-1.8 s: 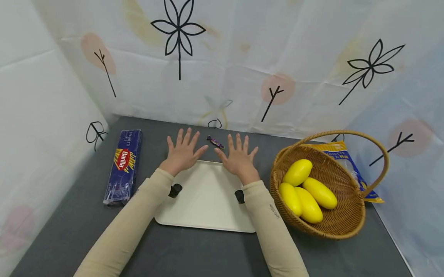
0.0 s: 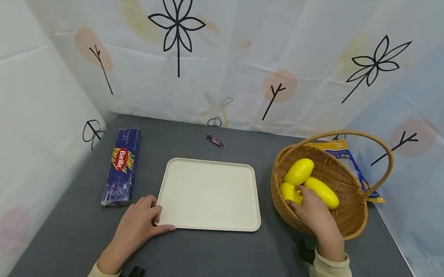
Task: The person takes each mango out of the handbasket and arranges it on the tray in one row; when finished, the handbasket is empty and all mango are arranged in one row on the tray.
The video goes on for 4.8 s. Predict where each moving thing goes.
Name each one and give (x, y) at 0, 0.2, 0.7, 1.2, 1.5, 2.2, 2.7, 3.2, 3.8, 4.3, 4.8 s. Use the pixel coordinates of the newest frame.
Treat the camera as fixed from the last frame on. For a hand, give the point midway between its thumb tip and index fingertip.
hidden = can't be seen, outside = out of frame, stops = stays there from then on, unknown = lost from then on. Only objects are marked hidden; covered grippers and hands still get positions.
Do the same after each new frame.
yellow mango: (290, 195) (290, 195) (290, 195) (293, 195) (294, 196) (299, 189) (294, 185) (264, 183) (247, 179) stops
left hand: (162, 229) (163, 230) (164, 209) stops
right hand: (291, 197) (291, 197) (292, 197) (294, 197) (296, 195) (304, 187) (297, 185) (265, 183) (247, 182) (246, 182) (242, 186)

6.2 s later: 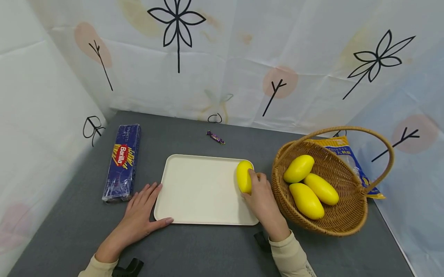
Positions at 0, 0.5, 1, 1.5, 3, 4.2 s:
right hand: (244, 182) (243, 182) (245, 182) (290, 179) (310, 201) (308, 201)

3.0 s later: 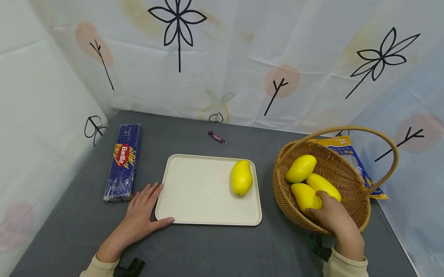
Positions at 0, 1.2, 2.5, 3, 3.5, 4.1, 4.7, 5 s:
yellow mango: (307, 199) (306, 199) (306, 197) (307, 185) (304, 187) (289, 186) (263, 183) (251, 182)
right hand: (311, 201) (310, 202) (312, 198) (312, 191) (309, 194) (294, 192) (268, 189) (254, 187)

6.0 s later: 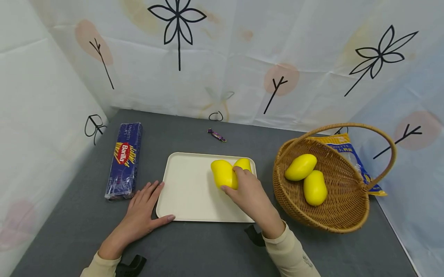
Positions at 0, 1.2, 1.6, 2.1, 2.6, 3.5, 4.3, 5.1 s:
right hand: (227, 180) (224, 182) (224, 179) (224, 179) (228, 180) (297, 161) (301, 167) (304, 169)

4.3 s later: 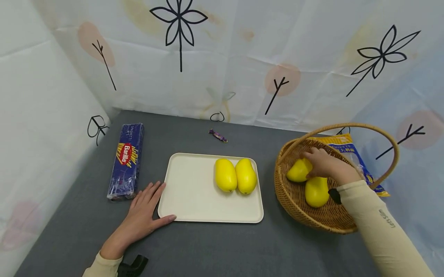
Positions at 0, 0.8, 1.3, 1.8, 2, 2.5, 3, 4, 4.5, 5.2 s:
yellow mango: (300, 170) (301, 171) (304, 165) (304, 166) (305, 167) (307, 174) (303, 178) (255, 176) (234, 175) (213, 167)
right hand: (303, 167) (306, 169) (309, 166) (309, 168) (310, 169) (310, 178) (307, 181) (260, 179) (237, 176) (211, 168)

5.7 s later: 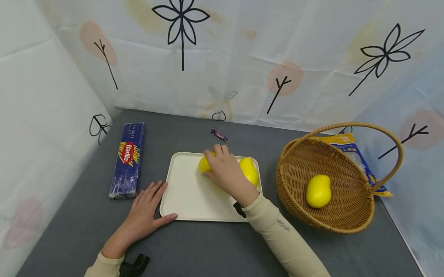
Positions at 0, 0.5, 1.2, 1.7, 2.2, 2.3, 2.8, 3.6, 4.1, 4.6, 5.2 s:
yellow mango: (207, 164) (205, 168) (203, 175) stops
right hand: (203, 164) (202, 169) (198, 185) (198, 187) (199, 182) (199, 182) (199, 182) (198, 182) (203, 181) (259, 174) (320, 182)

